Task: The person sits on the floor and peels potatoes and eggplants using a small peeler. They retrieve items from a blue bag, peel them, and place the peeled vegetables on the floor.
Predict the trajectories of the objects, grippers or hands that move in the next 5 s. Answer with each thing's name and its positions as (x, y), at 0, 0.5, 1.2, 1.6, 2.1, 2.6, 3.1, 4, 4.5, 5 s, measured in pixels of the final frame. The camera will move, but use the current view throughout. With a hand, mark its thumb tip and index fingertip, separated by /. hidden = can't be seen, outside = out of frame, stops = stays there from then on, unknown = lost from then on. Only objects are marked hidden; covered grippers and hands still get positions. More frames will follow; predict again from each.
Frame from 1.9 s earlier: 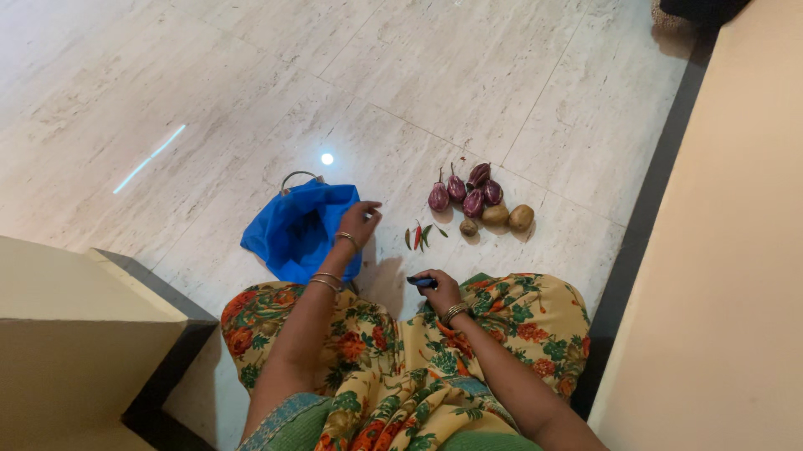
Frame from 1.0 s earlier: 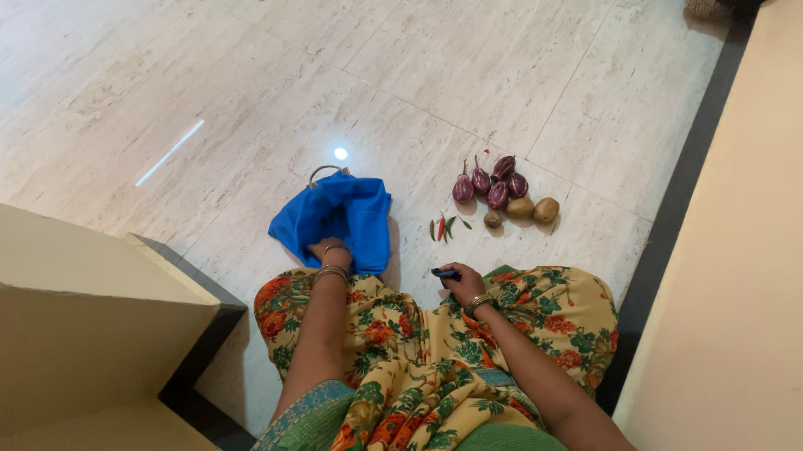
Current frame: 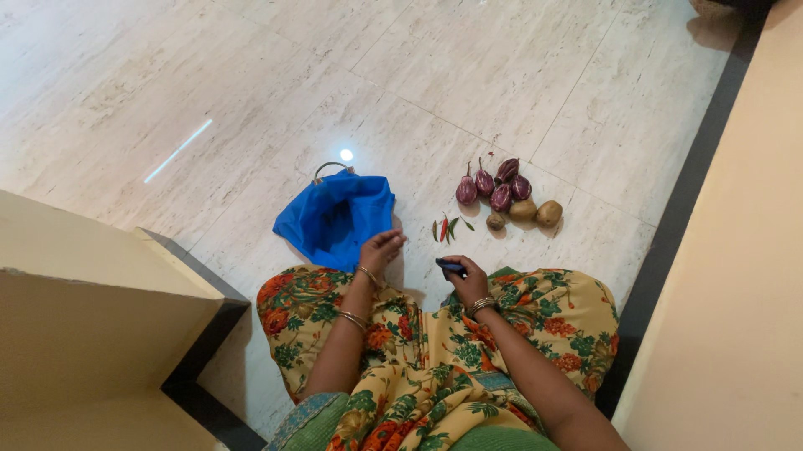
small blue peeler: (450, 266) (445, 275) (447, 272) (443, 278) (440, 281) (437, 279) (439, 278) stops
small green chili: (403, 239) (433, 268) (437, 266) (434, 255) (432, 241) (429, 228) stops
left hand: (397, 240)/(398, 233) (436, 268)/(438, 260) (438, 272)/(439, 264) (431, 272)/(439, 266) (431, 263)/(434, 260) (429, 225)/(423, 222) (376, 200)/(376, 197) (359, 248)/(359, 240) (360, 241)/(360, 225) (364, 238)/(362, 217)
right hand: (449, 271)/(445, 259) (445, 276)/(442, 266) (444, 274)/(444, 265) (444, 278)/(438, 271) stops

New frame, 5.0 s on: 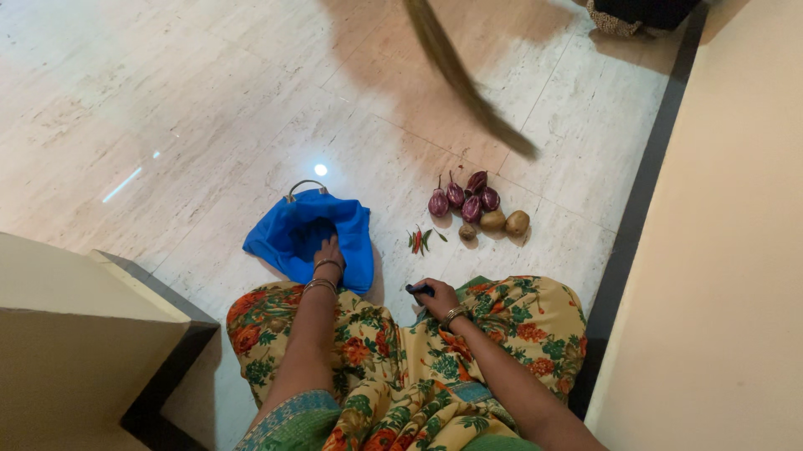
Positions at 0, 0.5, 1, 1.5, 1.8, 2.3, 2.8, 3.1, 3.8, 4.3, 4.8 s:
small blue peeler: (420, 289) (419, 292) (428, 275) (434, 276) (428, 283) (426, 284) (419, 288) (428, 281) (420, 285) stops
small green chili: hidden hidden (394, 250) (421, 276) (411, 274) (416, 274) (414, 271) (415, 274) (413, 270) (406, 253) (410, 235)
left hand: (340, 254)/(337, 232) (335, 249)/(333, 246) (394, 258)/(394, 246) (424, 286)/(425, 272) (417, 277)/(412, 262) (420, 287)/(419, 277) (417, 284)/(417, 267) (421, 286)/(420, 274) (406, 273)/(414, 272) (405, 255)/(406, 256) (413, 230)/(408, 226)
right hand: (416, 294)/(416, 289) (415, 295)/(413, 290) (427, 281)/(425, 269) (435, 278)/(432, 268) (425, 288)/(420, 278) (427, 285)/(422, 275) (424, 290)/(416, 280) (429, 282)/(425, 274) (424, 287)/(417, 278) stops

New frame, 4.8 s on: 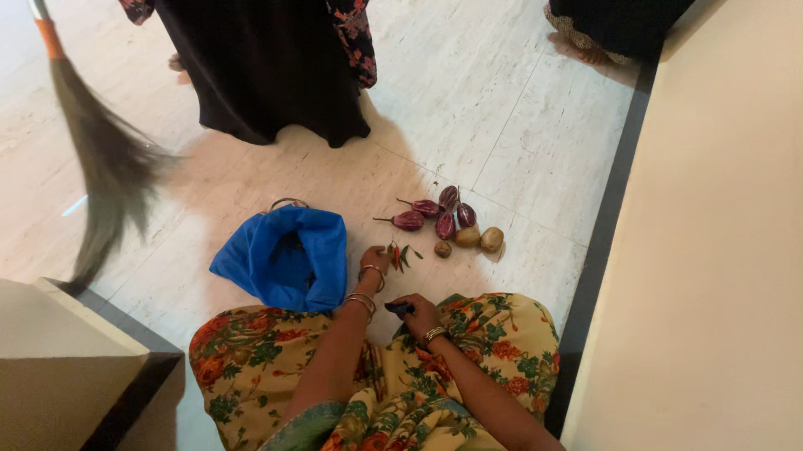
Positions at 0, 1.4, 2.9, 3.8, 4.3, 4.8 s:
small blue peeler: (399, 307) (398, 308) (397, 310) (415, 293) (398, 305) (400, 303)
left hand: (391, 248)/(385, 244) (294, 262)/(294, 253) (288, 265)/(289, 261) (395, 292)/(395, 279) (392, 303)/(392, 281) (393, 302)/(394, 286)
right hand: (402, 310)/(397, 302) (396, 311)/(394, 304) (396, 312)/(394, 304) (410, 296)/(411, 284) (400, 308)/(393, 297) (401, 305)/(396, 294)

